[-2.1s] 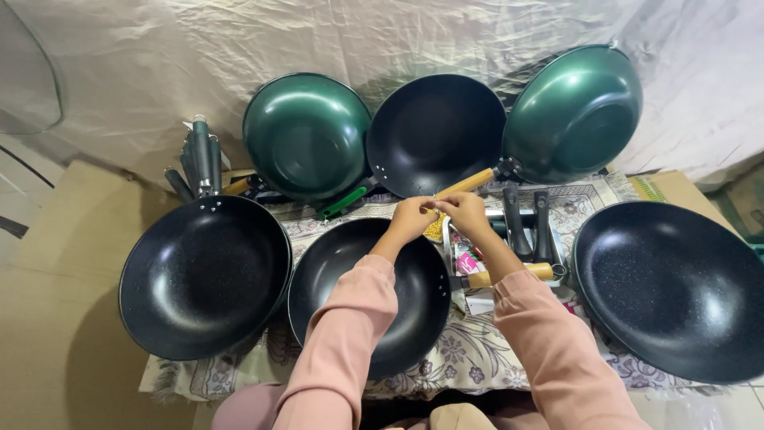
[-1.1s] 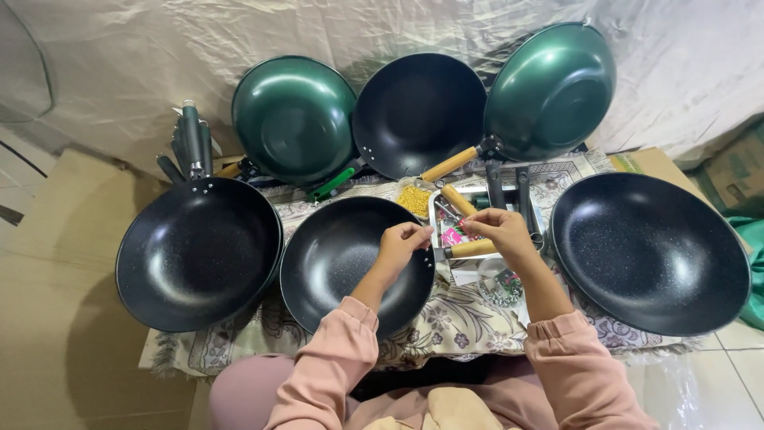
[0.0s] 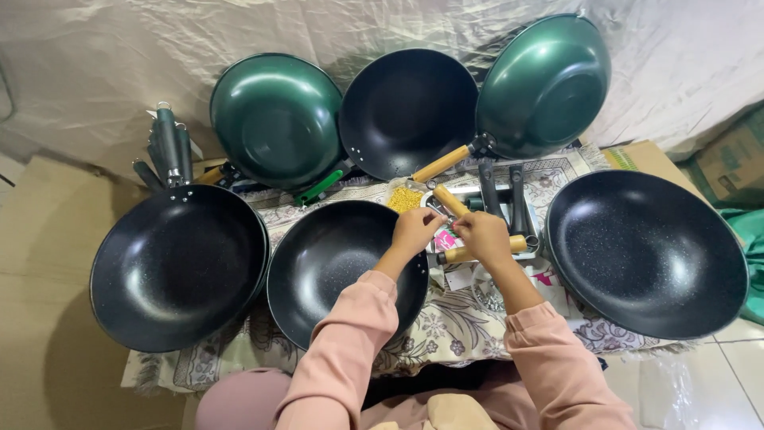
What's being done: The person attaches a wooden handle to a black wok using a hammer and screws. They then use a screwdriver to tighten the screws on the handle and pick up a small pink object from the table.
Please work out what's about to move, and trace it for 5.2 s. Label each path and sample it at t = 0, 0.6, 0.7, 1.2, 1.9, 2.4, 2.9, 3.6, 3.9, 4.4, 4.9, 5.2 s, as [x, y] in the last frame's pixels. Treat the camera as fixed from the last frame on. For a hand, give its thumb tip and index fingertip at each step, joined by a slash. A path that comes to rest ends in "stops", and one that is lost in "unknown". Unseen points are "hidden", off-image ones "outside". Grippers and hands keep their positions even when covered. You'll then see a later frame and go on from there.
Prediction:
small pink paper tag: [444, 240] [444, 240] [444, 240] [444, 240] [424, 266] [403, 287] stops
left hand: [442, 221]/[440, 223] [431, 238]/[428, 231] [430, 233]/[430, 229] [433, 232]/[428, 227] [412, 269]/[415, 260] [402, 293]/[402, 281] [408, 297]/[407, 283] [409, 297]/[408, 283] [409, 297]/[408, 283] [398, 287]/[407, 283] stops
right hand: [455, 231]/[457, 228] [465, 229]/[463, 229] [466, 230]/[465, 228] [468, 231]/[468, 231] [425, 263]/[425, 254] [406, 285]/[401, 279] [409, 287]/[406, 283] [410, 289]/[410, 285] [409, 289]/[409, 287] stops

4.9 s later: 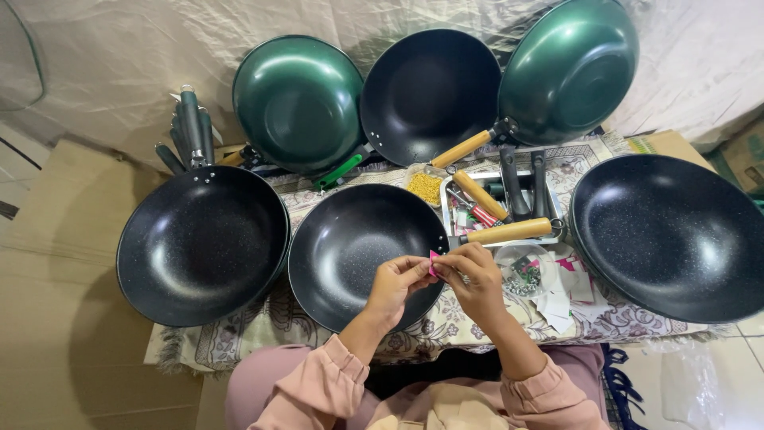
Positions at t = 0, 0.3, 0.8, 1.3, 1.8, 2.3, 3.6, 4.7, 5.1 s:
left hand: [430, 262]/[432, 263] [429, 259]/[431, 264] [430, 260]/[433, 261] [432, 262]/[435, 263] [431, 263]/[437, 263] [428, 262]/[439, 262] [412, 256]/[426, 263] [417, 263]/[425, 274] [420, 263]/[425, 272]
right hand: [436, 261]/[433, 261] [436, 261]/[433, 260] [437, 261]/[435, 258] [437, 262]/[435, 260] [436, 264]/[435, 262] [437, 262]/[435, 260] [432, 267]/[430, 261] [430, 275]/[429, 270] [424, 282]/[423, 278]

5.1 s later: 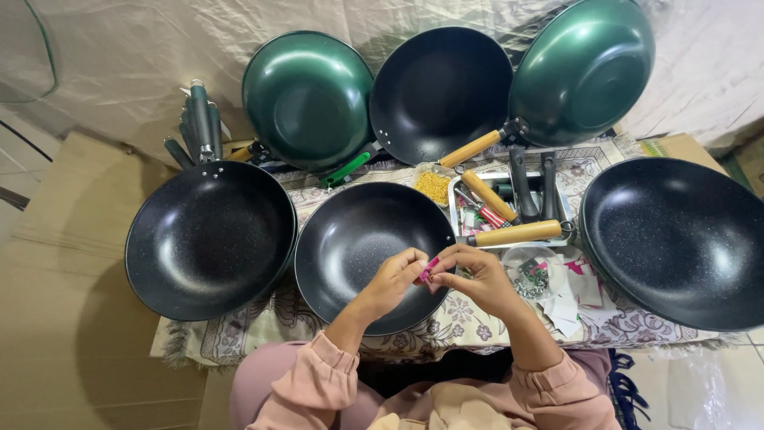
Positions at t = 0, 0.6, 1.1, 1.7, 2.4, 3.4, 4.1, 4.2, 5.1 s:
left hand: [427, 261]/[433, 270] [420, 256]/[426, 266] [407, 244]/[417, 248] [407, 243]/[413, 250] [417, 249]/[422, 254] [434, 261]/[432, 255] [420, 251]/[422, 253] [415, 247]/[417, 251] [406, 240]/[408, 242]
right hand: [431, 280]/[430, 276] [439, 284]/[438, 280] [440, 276]/[440, 271] [441, 270]/[439, 263] [437, 270]/[436, 261] [436, 267]/[436, 262] [444, 263]/[440, 259] [443, 263]/[441, 258] [449, 260]/[449, 256]

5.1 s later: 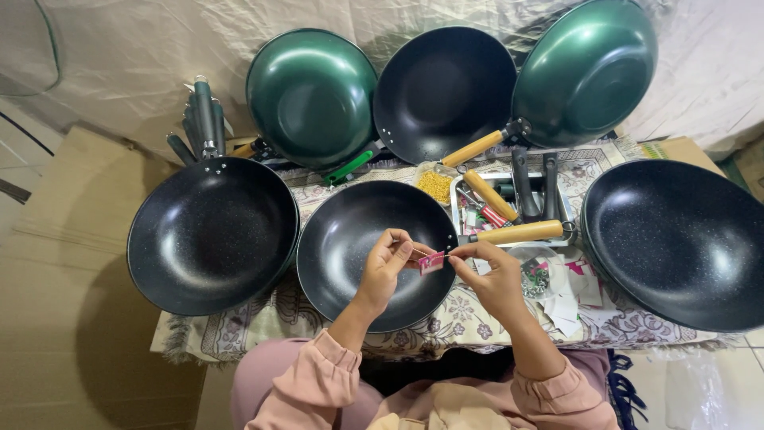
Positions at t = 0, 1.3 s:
small pink paper tag: [432, 263] [556, 253]
left hand: [407, 240]/[409, 242] [556, 243]/[558, 238]
right hand: [450, 260]/[450, 256] [562, 250]/[569, 249]

